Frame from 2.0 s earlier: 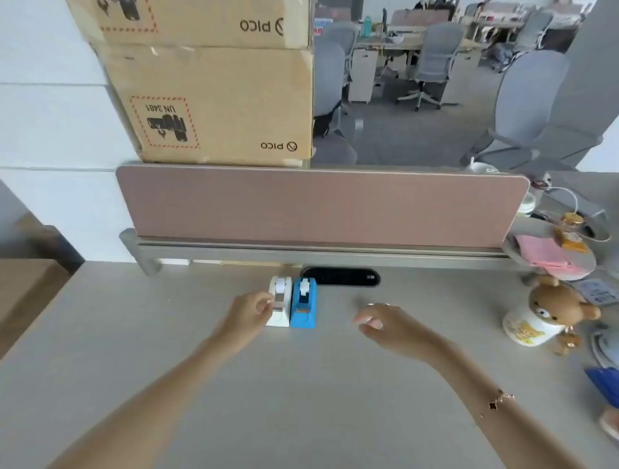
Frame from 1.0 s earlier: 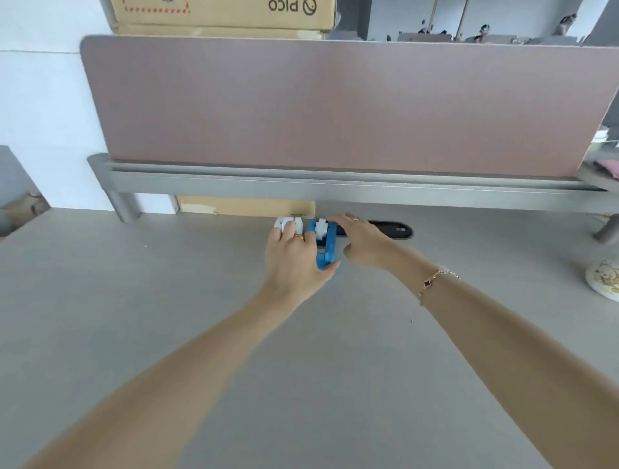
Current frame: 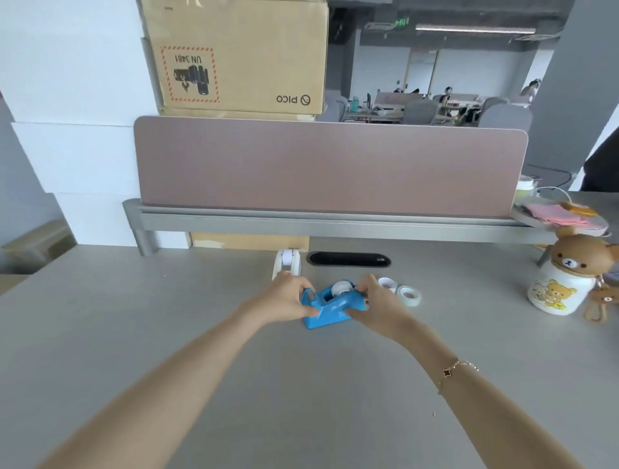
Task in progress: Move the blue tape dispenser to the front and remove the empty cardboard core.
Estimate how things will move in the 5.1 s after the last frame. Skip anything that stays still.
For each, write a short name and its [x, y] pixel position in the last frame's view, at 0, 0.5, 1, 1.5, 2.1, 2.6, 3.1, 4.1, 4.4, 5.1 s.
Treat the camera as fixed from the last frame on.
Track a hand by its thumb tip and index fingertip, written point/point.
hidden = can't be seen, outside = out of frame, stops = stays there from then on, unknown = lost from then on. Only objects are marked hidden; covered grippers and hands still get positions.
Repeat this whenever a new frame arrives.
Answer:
blue tape dispenser: [334, 307] [334, 316] [333, 323] [340, 337] [343, 347] stops
thin empty tape core: [341, 288] [344, 300] [344, 308] [352, 321] [356, 331] [354, 331] [367, 315] stops
small white plastic spindle: [343, 290] [344, 303] [344, 311] [353, 325] [356, 335] [354, 335] [368, 319] [367, 318] [369, 317] [364, 314]
left hand: [318, 311]/[316, 294] [312, 318]/[316, 300] [311, 323]/[312, 299] [321, 336]/[324, 313] [324, 346]/[326, 324] [325, 343]/[327, 324] [358, 332]/[356, 319] [371, 322]/[378, 313] [371, 319]/[380, 307] [365, 304]/[373, 304]
right hand: [347, 309]/[359, 294] [342, 329]/[351, 295] [338, 338]/[347, 300] [346, 356]/[357, 319] [348, 365]/[359, 326] [359, 330]/[351, 327] [371, 310]/[366, 312] [377, 317]/[374, 316] [378, 318]/[378, 318] [377, 314]/[370, 311]

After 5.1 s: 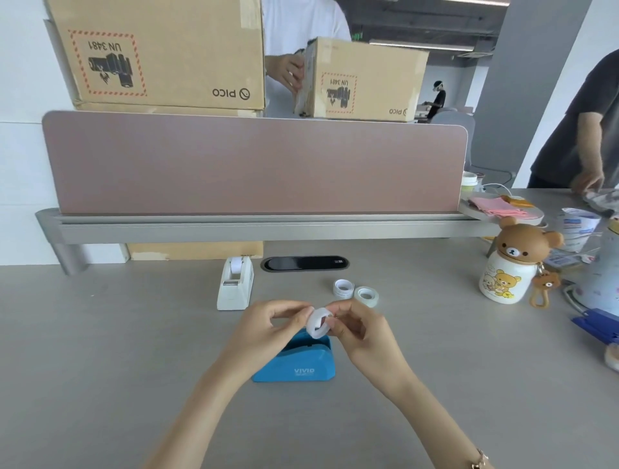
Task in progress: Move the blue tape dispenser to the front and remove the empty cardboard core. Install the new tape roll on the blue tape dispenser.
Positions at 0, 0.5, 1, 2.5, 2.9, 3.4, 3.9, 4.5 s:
thin empty tape core: [319, 323] [318, 320] [371, 306] [352, 284] stops
small white plastic spindle: [313, 320] [299, 308] [279, 298] [274, 302] [269, 299] [269, 293] [280, 301] [282, 303]
clear tape roll: [366, 296] [366, 296] [366, 296] [364, 296] [354, 307] [324, 287] [284, 302] [283, 304]
left hand: [314, 309]/[322, 309] [298, 298]/[304, 298] [281, 302]/[289, 286] [277, 298]/[281, 303] [275, 298]/[276, 291] [267, 285]/[270, 281] [281, 294]/[284, 283] [274, 298]/[282, 288]
right hand: [328, 319]/[321, 316] [331, 319]/[325, 317] [384, 309]/[382, 304] [356, 292]/[370, 288] [349, 310]/[358, 286] [317, 307]/[328, 267] [280, 324]/[286, 290] [278, 326]/[284, 289]

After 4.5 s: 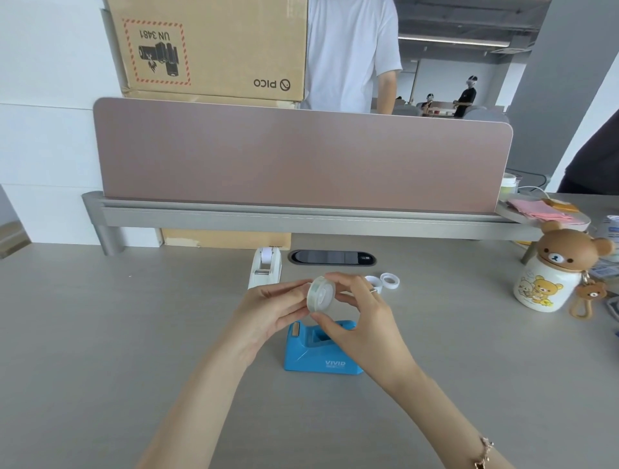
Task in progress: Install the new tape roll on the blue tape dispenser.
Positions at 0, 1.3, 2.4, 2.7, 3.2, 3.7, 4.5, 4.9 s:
small white plastic spindle: [318, 295] [319, 300] [323, 300] [323, 302] [321, 308] [322, 308] [324, 299] [326, 298]
clear tape roll: [321, 295] [317, 299] [321, 299] [322, 302] [318, 307] [321, 307] [323, 297] [326, 297]
left hand: [311, 289]/[318, 280] [306, 301]/[316, 293] [312, 301]/[327, 287] [314, 302]/[325, 290] [311, 306]/[321, 296] [321, 302]/[325, 295] [320, 300]/[326, 289] [322, 297]/[323, 281]
right hand: [314, 316]/[322, 280] [309, 319]/[318, 280] [315, 318]/[322, 278] [315, 318]/[321, 279] [314, 323]/[316, 285] [317, 323]/[319, 288] [324, 313]/[328, 280] [336, 299]/[332, 295]

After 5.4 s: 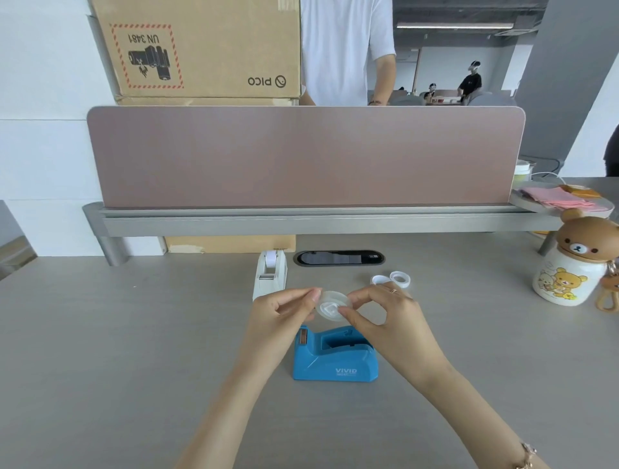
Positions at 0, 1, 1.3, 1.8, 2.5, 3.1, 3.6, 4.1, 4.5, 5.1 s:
small white plastic spindle: [334, 308] [333, 306] [332, 307] [339, 306] [339, 312] [339, 316] [339, 319] [338, 321] [349, 306] [363, 314]
clear tape roll: [334, 306] [334, 306] [333, 307] [340, 303] [340, 307] [339, 312] [340, 314] [339, 317] [349, 302] [363, 310]
left hand: [318, 291]/[322, 288] [314, 300]/[322, 302] [313, 303]/[319, 304] [310, 295]/[320, 300] [311, 289]/[319, 299] [314, 293]/[314, 302] [319, 293]/[315, 303] [320, 295]/[316, 303] [313, 289]/[314, 300] [290, 295]/[293, 305]
right hand: [341, 308]/[344, 305] [343, 306]/[347, 299] [343, 306]/[344, 300] [342, 310]/[348, 300] [334, 312]/[335, 296] [331, 321]/[334, 308] [330, 328]/[335, 312] [330, 331]/[336, 318] [344, 310]/[345, 296] [355, 317]/[352, 301]

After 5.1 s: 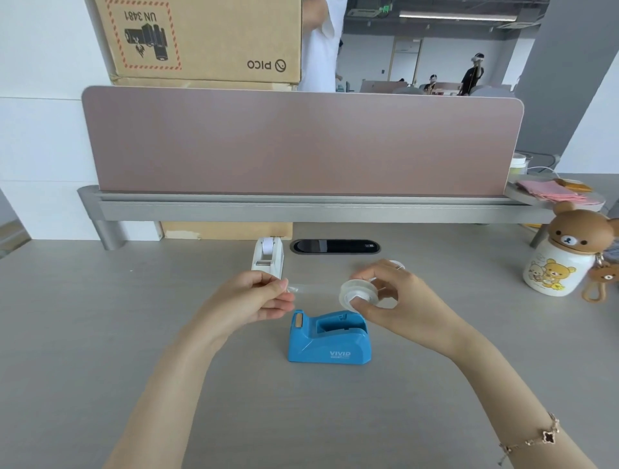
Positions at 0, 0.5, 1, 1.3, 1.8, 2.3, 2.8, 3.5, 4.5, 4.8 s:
blue tape dispenser: [330, 339] [330, 339] [330, 339] [330, 339] [330, 339] [330, 339] [330, 339] [330, 339] [319, 321] [317, 317]
small white plastic spindle: [358, 299] [351, 314] [346, 322] [345, 323] [342, 326] [342, 325] [341, 325] [345, 325] [323, 294] [320, 291]
clear tape roll: [358, 295] [351, 311] [344, 318] [344, 319] [340, 321] [341, 321] [341, 321] [345, 320] [323, 290] [320, 287]
left hand: [287, 279]/[289, 289] [282, 298]/[281, 305] [280, 303]/[279, 310] [279, 302]/[278, 309] [276, 303]/[276, 309] [285, 324]/[285, 331] [288, 329]/[285, 334] [284, 326]/[302, 315] [316, 346]/[318, 312] [315, 352]/[315, 303]
right hand: [350, 301]/[348, 286] [343, 316]/[343, 307] [343, 319]/[338, 315] [345, 319]/[338, 317] [348, 317]/[330, 315] [349, 317]/[331, 315] [349, 317]/[332, 313] [349, 336]/[337, 311] [334, 332]/[324, 305] [323, 346]/[326, 298]

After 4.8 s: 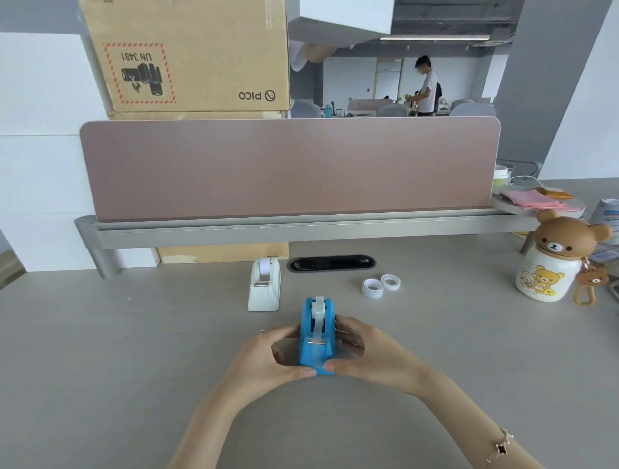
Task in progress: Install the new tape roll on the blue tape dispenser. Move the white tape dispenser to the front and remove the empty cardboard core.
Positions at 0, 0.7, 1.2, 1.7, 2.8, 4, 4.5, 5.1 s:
blue tape dispenser: [317, 337] [317, 311] [314, 283] [313, 281] [310, 286] stops
white tape dispenser: [264, 285] [264, 285] [264, 285] [264, 285] [261, 324] [309, 366] stops
clear tape roll: [318, 307] [317, 286] [313, 261] [314, 261] [310, 267] stops
empty tape core on spindle: [265, 266] [265, 266] [265, 266] [265, 266] [268, 301] [321, 341] [320, 342] [322, 324]
left hand: [317, 372]/[314, 322] [315, 344]/[318, 306] [315, 307]/[308, 276] [309, 308]/[300, 272] [258, 340]/[254, 321] [288, 376]/[287, 350] [291, 377]/[289, 347] [292, 348]/[288, 312]
right hand: [324, 366]/[325, 316] [326, 333]/[324, 309] [321, 300]/[319, 285] [322, 300]/[323, 282] [320, 329]/[316, 302] [329, 339]/[325, 332] [324, 338]/[319, 335] [330, 320]/[329, 320]

